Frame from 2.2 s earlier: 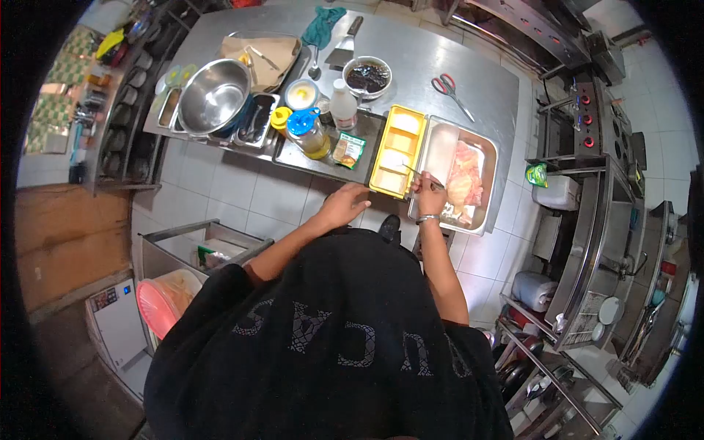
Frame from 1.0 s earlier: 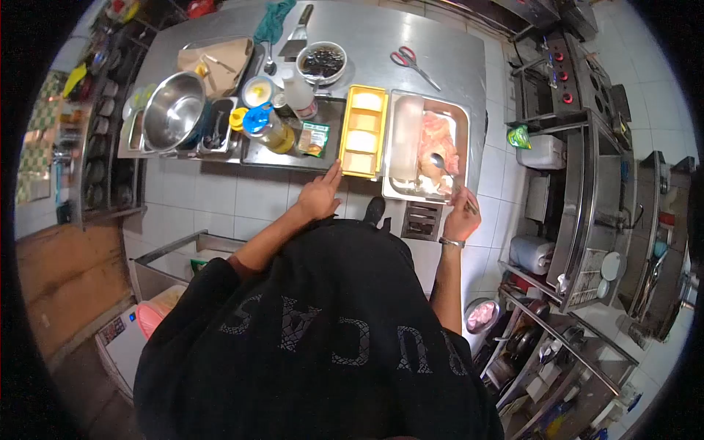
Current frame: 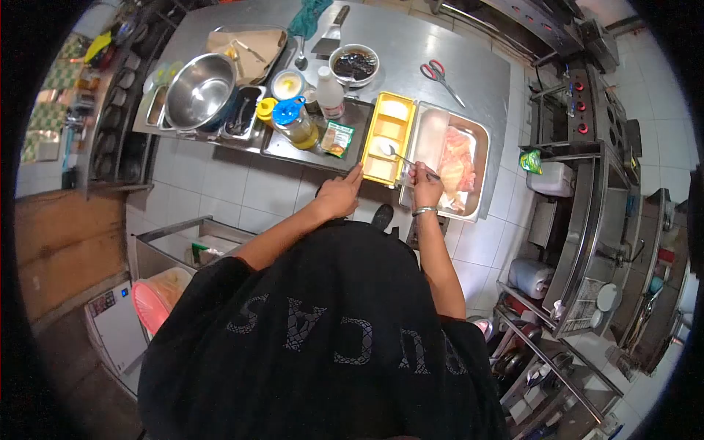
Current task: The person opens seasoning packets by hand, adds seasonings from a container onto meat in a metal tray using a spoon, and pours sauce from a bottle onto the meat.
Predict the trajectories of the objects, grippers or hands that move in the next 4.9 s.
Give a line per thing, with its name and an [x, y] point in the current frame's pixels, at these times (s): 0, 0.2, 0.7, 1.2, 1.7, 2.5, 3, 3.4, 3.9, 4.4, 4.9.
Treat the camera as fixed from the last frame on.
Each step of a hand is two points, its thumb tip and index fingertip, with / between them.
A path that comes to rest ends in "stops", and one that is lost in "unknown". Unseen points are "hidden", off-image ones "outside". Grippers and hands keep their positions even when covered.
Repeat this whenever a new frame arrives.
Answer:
long metal spoon: [409, 162] [430, 172] [481, 210] [420, 160] [400, 158] [409, 161] [436, 170] [495, 203] [422, 120] [411, 118] [411, 120]
right hand: [422, 163]/[417, 164] [445, 177]/[438, 176] [490, 219]/[488, 218] [430, 164]/[429, 162] [409, 158]/[407, 161] [417, 162]/[414, 163] [451, 176]/[444, 175] [505, 210]/[500, 209] [429, 123]/[429, 123] [416, 117]/[418, 117] [419, 119]/[419, 122]

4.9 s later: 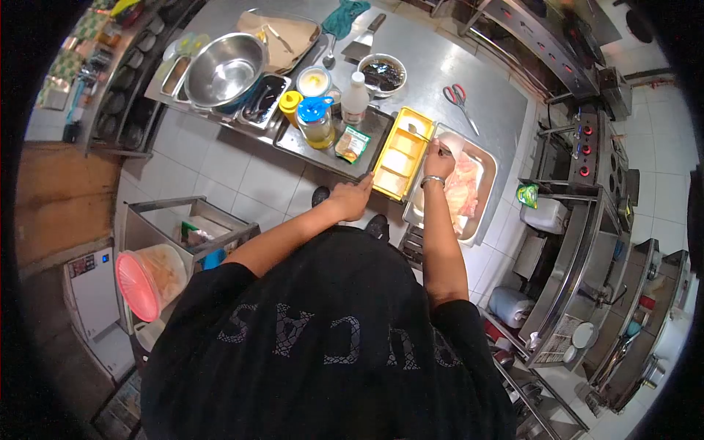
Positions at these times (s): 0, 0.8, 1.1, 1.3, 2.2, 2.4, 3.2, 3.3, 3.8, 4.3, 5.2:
long metal spoon: [428, 140] [436, 147] [469, 198] [478, 242] [428, 139] [427, 138] [476, 196] [481, 225] [468, 246] [470, 219] [406, 156]
left hand: [360, 207]/[369, 181] [361, 211]/[370, 181] [363, 213]/[372, 181] [361, 212]/[370, 182] [362, 212]/[370, 181] [362, 212]/[370, 181] [362, 212]/[371, 181] [363, 212]/[371, 182] [363, 213]/[371, 181] [361, 213]/[370, 181] [299, 241]/[300, 244]
right hand: [437, 140]/[435, 143] [449, 151]/[444, 151] [482, 206]/[476, 204] [488, 244]/[486, 244] [436, 139]/[435, 141] [434, 139]/[433, 141] [488, 204]/[481, 203] [491, 229]/[485, 228] [479, 250]/[474, 249] [483, 228]/[478, 226] [432, 188]/[448, 172]

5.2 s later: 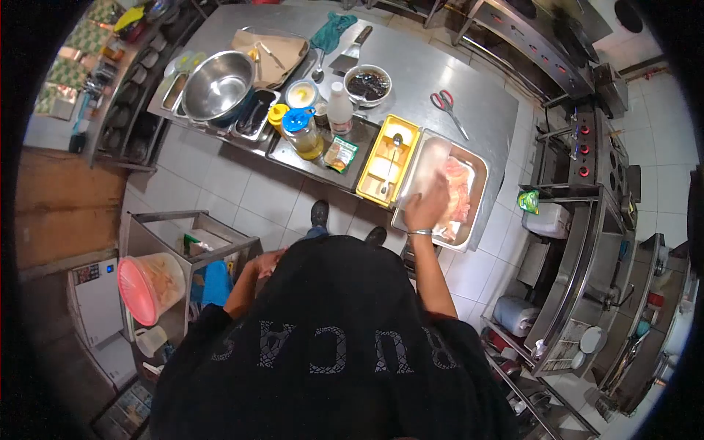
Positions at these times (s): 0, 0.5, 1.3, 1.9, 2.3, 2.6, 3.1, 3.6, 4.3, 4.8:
translucent lid of yellow seasoning box: [428, 167] [389, 159] stops
left hand: [291, 249]/[293, 253] [299, 257]/[296, 272] [289, 281]/[295, 286] [296, 313]/[290, 304] [304, 307]/[289, 296] [305, 296]/[292, 292] [311, 292]/[300, 290] stops
right hand: [417, 192]/[432, 174] [403, 228]/[398, 222] [383, 259]/[384, 237] [330, 290]/[345, 282] [331, 260]/[334, 253] [332, 229]/[339, 224] [343, 214]/[349, 209] [325, 218]/[332, 214] [333, 233]/[337, 230] [338, 233]/[341, 231]

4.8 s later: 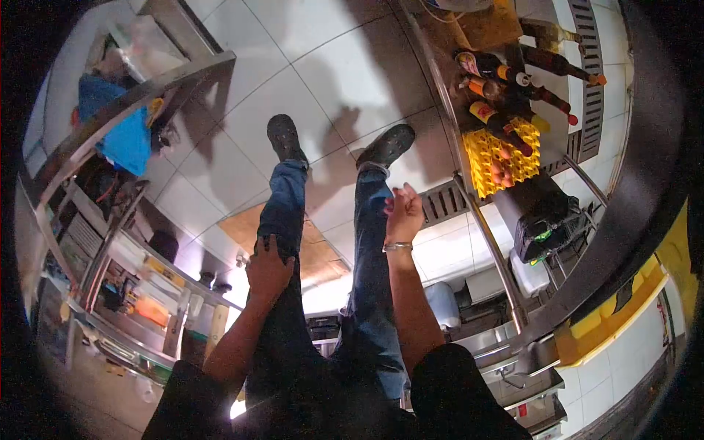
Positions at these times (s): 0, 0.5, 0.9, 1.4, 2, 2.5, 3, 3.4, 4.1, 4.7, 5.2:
silver seasoning packet: hidden hidden hidden [511, 6] [400, 171] outside outside [542, 418] [540, 414] [532, 410] [527, 403]
left hand: [292, 260]/[270, 237] [287, 252]/[263, 228] [288, 248]/[265, 227] [288, 246]/[264, 226] [266, 284]/[249, 252] outside unknown
right hand: [402, 188]/[405, 183] outside outside/[514, 3] outside/[526, 0] [471, 191]/[462, 190] outside outside [516, 432]/[517, 422] [522, 427]/[516, 422] [519, 433]/[508, 430] [513, 429]/[503, 427]

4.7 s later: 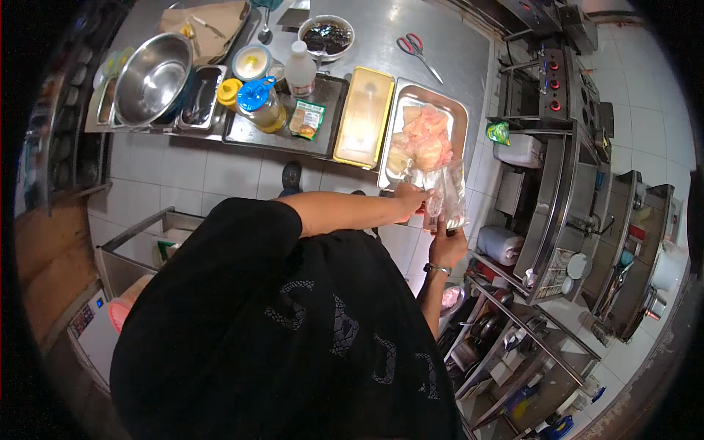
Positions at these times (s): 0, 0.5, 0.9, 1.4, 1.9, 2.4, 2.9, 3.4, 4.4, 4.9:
silver seasoning packet: [445, 197] [446, 200] [441, 189] [439, 189] [440, 190] [436, 209] [435, 199] [411, 243] [286, 156] [290, 127]
left hand: [435, 191]/[429, 200] [431, 189]/[431, 197] [425, 213]/[428, 213] [409, 201]/[410, 204] [353, 177]/[361, 185] [370, 183]/[374, 185] [447, 234]/[451, 220] [439, 287]/[439, 273] [285, 162]/[283, 160] [278, 136]/[274, 129]
right hand: [443, 216]/[444, 225] [444, 220]/[448, 229] [440, 212]/[446, 220] [442, 211]/[447, 217] [442, 211]/[447, 219] [434, 230]/[426, 231] [421, 231]/[422, 224] [410, 283]/[410, 273] [309, 271]/[324, 271] [305, 269]/[318, 270]

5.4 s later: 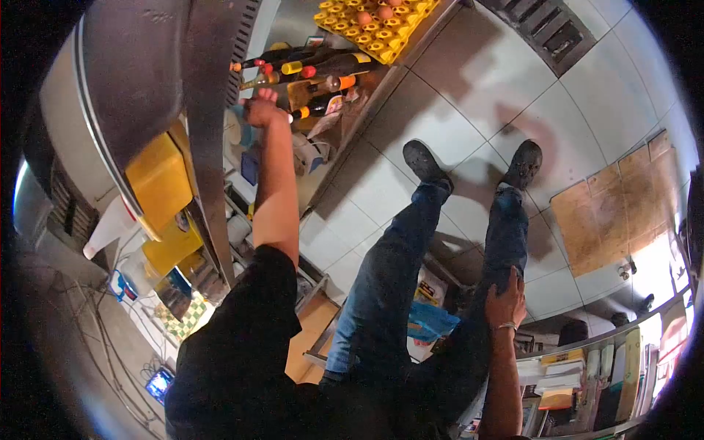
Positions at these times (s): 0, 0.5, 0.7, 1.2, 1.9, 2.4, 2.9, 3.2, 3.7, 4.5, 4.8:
dark sauce bottle with orange flip cap: [264, 58] [264, 58] [270, 61] [265, 63] [231, 31] [439, 75] outside hidden hidden [198, 210] [128, 233]
left hand: [239, 101]/[255, 93] [243, 80]/[247, 74] [247, 69]/[250, 67] [243, 57]/[252, 58] [214, 38]/[217, 39] [411, 76]/[400, 69] unknown
right hand: [496, 288]/[517, 268] [496, 283]/[514, 261] [496, 280]/[514, 258] [495, 272]/[512, 249] [499, 276]/[516, 257] [511, 289]/[531, 264] unknown

